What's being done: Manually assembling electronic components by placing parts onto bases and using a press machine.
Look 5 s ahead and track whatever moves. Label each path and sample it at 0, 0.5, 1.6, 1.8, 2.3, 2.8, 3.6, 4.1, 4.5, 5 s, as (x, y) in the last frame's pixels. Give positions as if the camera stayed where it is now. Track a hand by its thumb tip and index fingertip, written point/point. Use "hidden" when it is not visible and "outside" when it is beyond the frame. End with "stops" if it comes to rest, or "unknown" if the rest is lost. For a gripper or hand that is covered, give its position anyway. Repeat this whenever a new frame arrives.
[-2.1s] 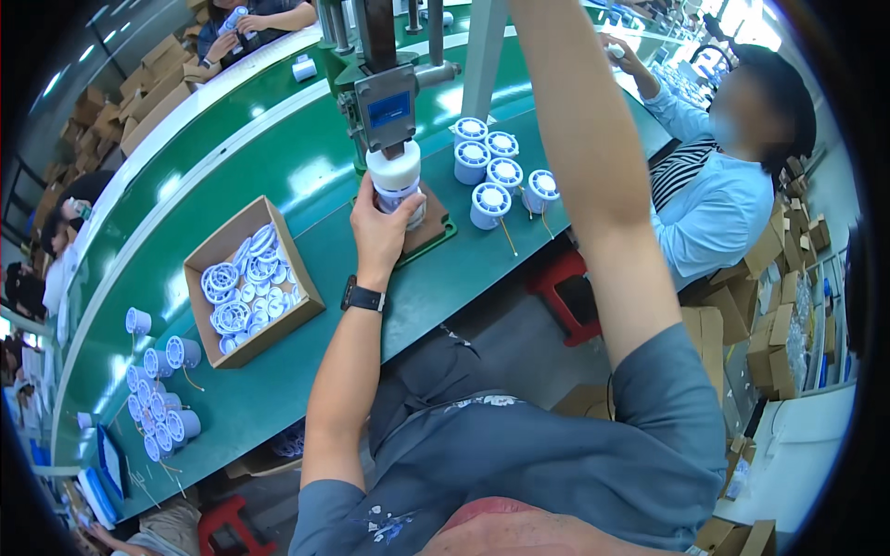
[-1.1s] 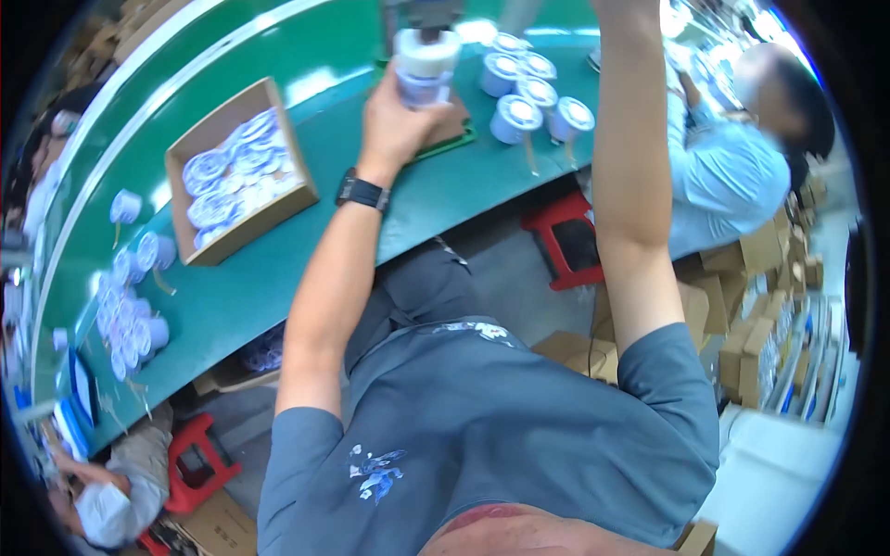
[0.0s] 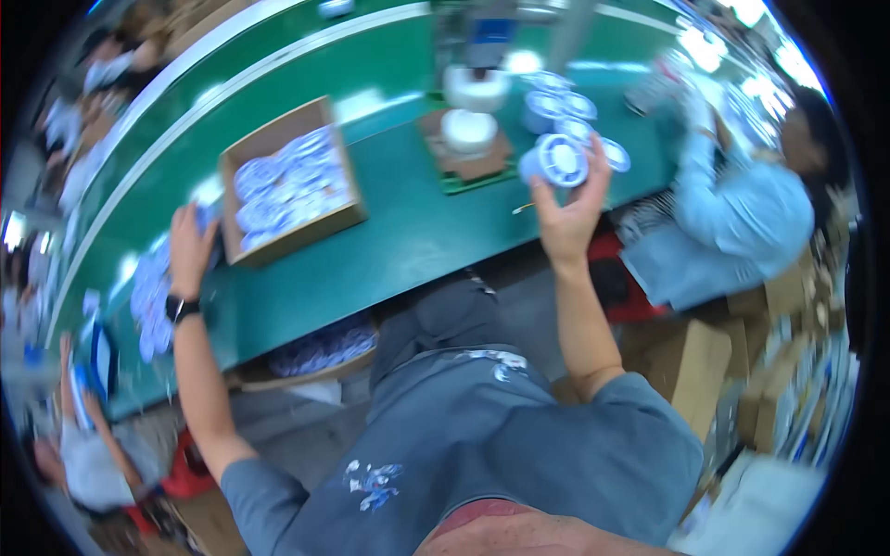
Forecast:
lavender cylindrical housing with wire: (556, 161) (634, 137) (619, 133) (619, 133) (619, 133) (619, 133) hidden hidden hidden hidden
lavender cylindrical housing with wire: (203, 221) (202, 215) (396, 239) stops
small white round cap: hidden hidden hidden hidden hidden (315, 276) (349, 250) (352, 254) (335, 247) (343, 249)
small white round cap: hidden hidden hidden hidden hidden hidden (433, 223) (436, 229) (438, 228) (402, 224)
left hand: (210, 219)/(192, 202) (222, 217)/(190, 193) (379, 266)/(341, 230) (324, 249)/(295, 218) (267, 208)/(270, 196) (319, 287)/(312, 266) (352, 263)/(345, 243) (349, 267)/(348, 247) (339, 260)/(333, 240) (343, 264)/(343, 244)
right hand: (540, 170)/(595, 134) (627, 143)/(648, 118) (414, 261)/(387, 223) (396, 223)/(371, 188) (316, 198)/(310, 199) (318, 180)/(307, 181) (438, 225)/(431, 217) (444, 244)/(436, 228) (444, 244)/(436, 225) (410, 245)/(406, 223)

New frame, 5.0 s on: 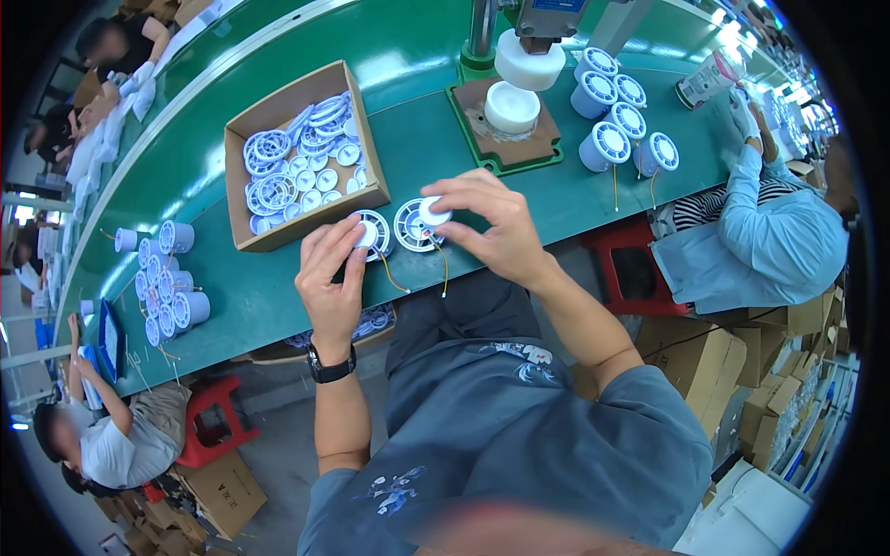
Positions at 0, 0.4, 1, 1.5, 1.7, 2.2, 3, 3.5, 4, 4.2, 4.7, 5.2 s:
lavender cylindrical housing with wire: (367, 235) (366, 234) (359, 247) (359, 247) (359, 247) (359, 247) (359, 247) (357, 248) (357, 249) (358, 249) (358, 249) (333, 253)
small white round cap: (364, 234) (366, 234) (356, 247) (356, 247) (356, 247) (356, 247) (356, 247) (356, 247) (357, 248) (357, 247) (357, 246) (333, 249)
small white round cap: (434, 210) (420, 222) stops
lavender spoked ring cover: hidden hidden hidden hidden (300, 110) (296, 271) (335, 278) (359, 246) (359, 247) (360, 247) (360, 246) (334, 250)
lavender spoked ring cover: hidden hidden hidden hidden (321, 106) (490, 183) (491, 211) (483, 211) (481, 211) (481, 211) (435, 212) (421, 225)
left hand: (364, 248)/(364, 226) (380, 254)/(368, 227) (326, 242)/(303, 202) (299, 135)/(297, 115) (293, 123)/(290, 113) (272, 274)/(271, 259) (344, 299)/(317, 260) (377, 273)/(339, 220) (386, 267)/(339, 220) (388, 266)/(340, 220) (381, 266)/(334, 220) (359, 272)/(296, 218)
right hand: (441, 231)/(438, 207) (430, 241)/(426, 223) (421, 227)/(413, 196) (334, 112)/(323, 107) (334, 118)/(319, 104) (484, 216)/(482, 196) (491, 237)/(484, 196) (486, 235)/(473, 198) (491, 236)/(472, 200) (491, 236)/(472, 199) (444, 244)/(426, 181) (437, 256)/(404, 200)

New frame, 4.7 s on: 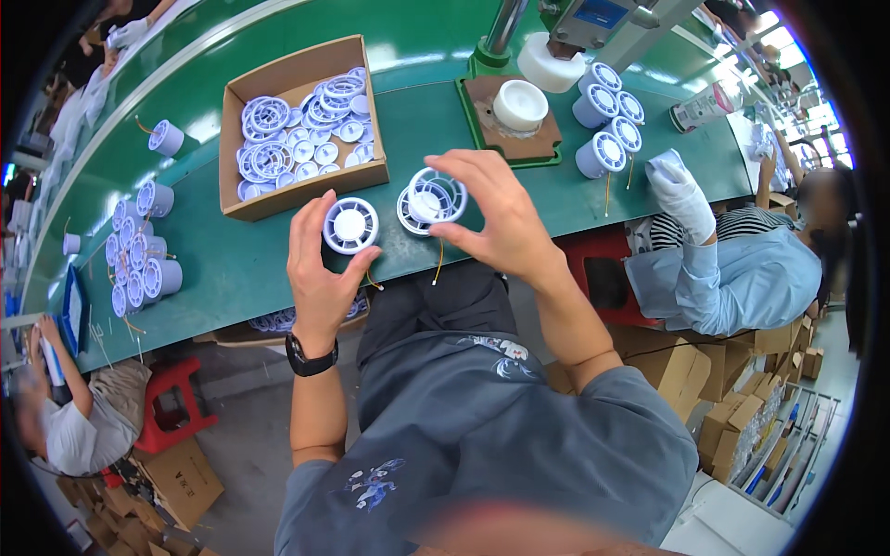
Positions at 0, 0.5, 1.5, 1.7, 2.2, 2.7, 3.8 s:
press lever with red grip: hidden hidden hidden hidden outside (645, 6) outside
lavender cylindrical housing with wire: (421, 211) (420, 209) (419, 216) (438, 189) (518, 108) (529, 108) (522, 103)
lavender cylindrical housing with wire: (350, 227) (324, 228) stops
small white round cap: (349, 224) (322, 226) (313, 227) stops
small white round cap: (424, 206) (421, 208) (417, 213) (436, 185) hidden hidden hidden
lavender spoked ring cover: (350, 225) (322, 227) (314, 227) stops
lavender spoked ring cover: (437, 196) (420, 207) (433, 213) (462, 186) hidden hidden hidden
left hand: (370, 248)/(329, 194) (346, 252)/(288, 189) (442, 233)/(409, 183) (461, 209)/(421, 158) (541, 101)/(519, 66) (547, 122)/(529, 81) (255, 53)/(225, 66)
right hand: (440, 230)/(433, 163) (431, 242)/(408, 180) (462, 231)/(467, 166) (514, 190)/(532, 143) unknown

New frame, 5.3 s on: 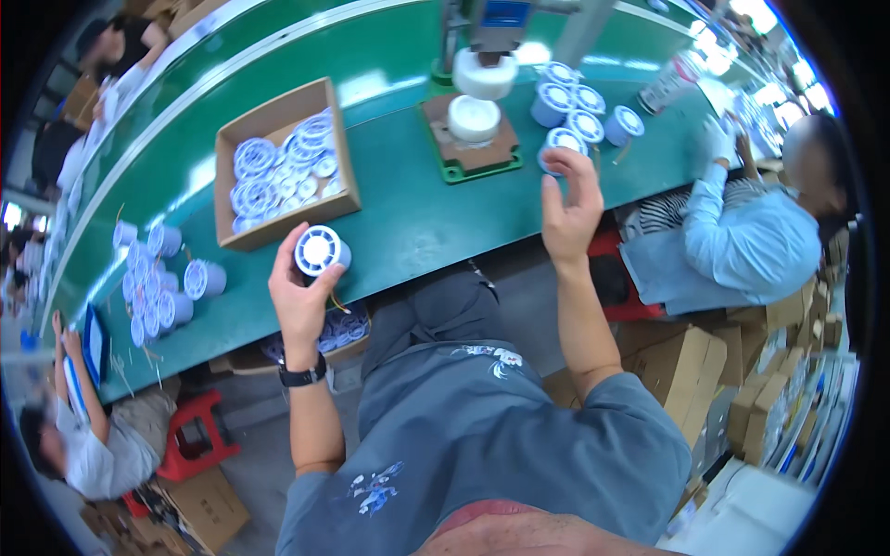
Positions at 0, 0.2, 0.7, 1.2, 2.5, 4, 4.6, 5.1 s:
press lever with red grip: hidden hidden outside (589, 61) hidden hidden hidden hidden
lavender cylindrical housing with wire: (321, 252) (408, 172) (474, 119) (451, 121) (514, 91) (624, 129) stops
lavender cylindrical housing with wire: (204, 279) (204, 279) (204, 279) (204, 279) (216, 271) (354, 262) (347, 241) (390, 214)
lavender cylindrical housing with wire: (125, 234) (125, 234) (125, 234) (125, 234) (125, 234) (125, 234) (125, 234) (295, 275)
small white round cap: (317, 250) (408, 169) hidden hidden hidden hidden hidden hidden
lavender spoked ring cover: (317, 250) (410, 171) hidden hidden hidden (630, 125) stops
open cardboard box of plastic parts: (285, 164) (285, 164) (285, 164) (285, 164) (285, 164) (285, 164) (285, 164) (311, 163)
left hand: (350, 259)/(319, 217) (435, 191)/(398, 143) (498, 109)/(476, 80) (472, 130)/(448, 100) (238, 279)/(203, 254) (359, 287)/(366, 224) (226, 278)/(205, 250) (322, 289)/(322, 253)
right hand: (551, 173)/(556, 150) (559, 110)/(566, 86) unknown

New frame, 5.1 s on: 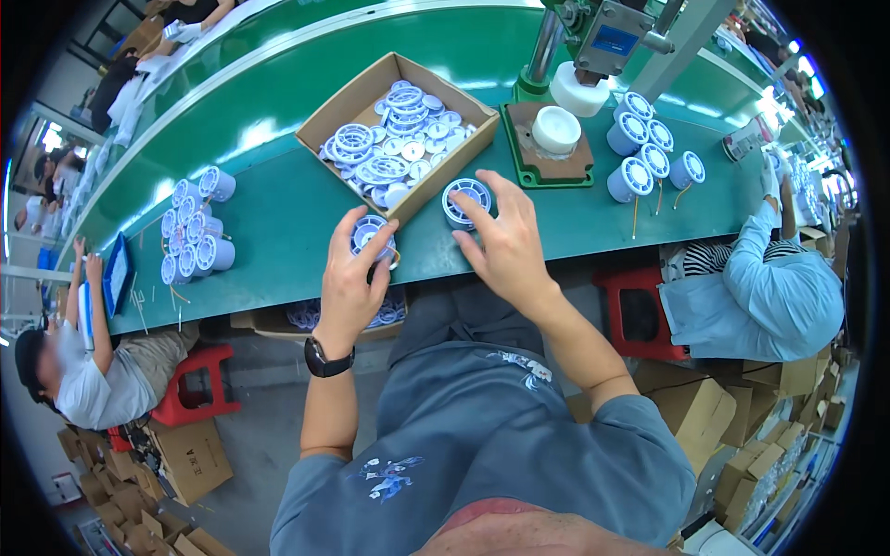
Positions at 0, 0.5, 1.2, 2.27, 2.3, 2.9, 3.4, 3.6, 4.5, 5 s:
lavender cylindrical housing with wire: (371, 238) (333, 243) (381, 231) (416, 222) stops
small white round cap: hidden hidden hidden hidden hidden hidden hidden hidden (382, 240) (413, 228)
small white round cap: hidden hidden hidden hidden hidden hidden hidden hidden (507, 158) (510, 218)
open cardboard box of plastic parts: (396, 138) (389, 125) (367, 130) stops
left hand: (381, 262)/(390, 227) (346, 255)/(345, 220) (398, 254)/(401, 218) (369, 143)/(367, 127) (368, 133)/(367, 122) (314, 149)/(314, 143) (372, 126)/(373, 115) (366, 112)/(374, 110) (378, 250)/(372, 221) (415, 237)/(416, 214)
right hand: (466, 234)/(457, 196) (363, 183)/(358, 179) (410, 249)/(404, 239) (416, 159)/(403, 143) (399, 142)/(388, 134) (372, 136)/(371, 131) (373, 118)/(370, 109) (361, 108)/(353, 102) (495, 170)/(497, 145) (510, 230)/(518, 220)

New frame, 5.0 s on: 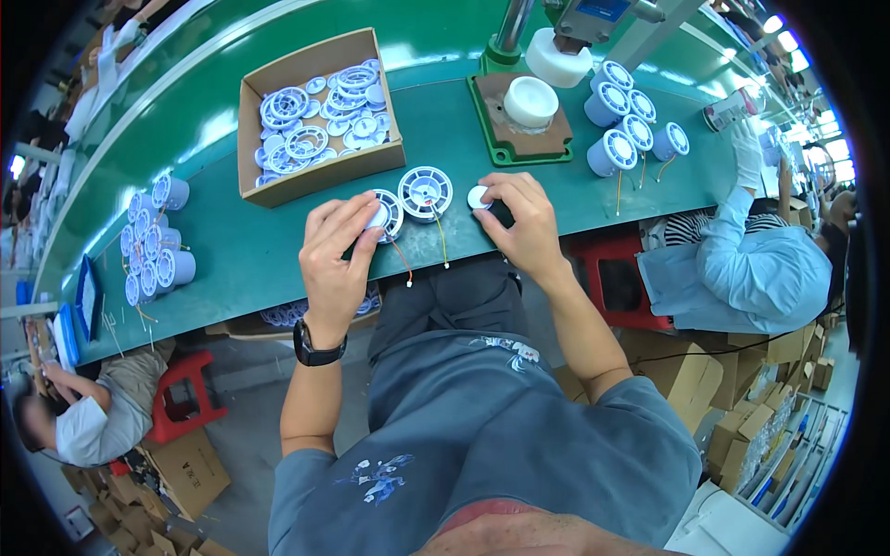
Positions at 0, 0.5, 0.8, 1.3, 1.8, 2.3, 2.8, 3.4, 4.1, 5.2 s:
small white round cap: (480, 197) (429, 185) (425, 189) (426, 185) (426, 189) (434, 199) stops
lavender spoked ring cover: hidden hidden hidden hidden hidden hidden hidden (328, 87) (316, 251) (335, 240)
lavender spoked ring cover: hidden hidden hidden hidden hidden hidden hidden (344, 82) (483, 201) (487, 206)
left hand: (379, 230)/(377, 206) (381, 233)/(380, 206) (389, 240)/(381, 204) (394, 239)/(383, 208) (381, 235)/(375, 202) (384, 241)/(365, 191) (330, 100)/(330, 87) (331, 98)/(335, 88) (306, 265)/(310, 250) (343, 262)/(319, 211)
right hand: (482, 212)/(490, 201) (437, 203)/(441, 184) (434, 209)/(434, 194) (436, 200)/(434, 183) (441, 205)/(433, 190) (436, 230)/(440, 199) (348, 80)/(345, 79) (350, 95)/(334, 79) (500, 223)/(486, 197) (490, 234)/(480, 189)

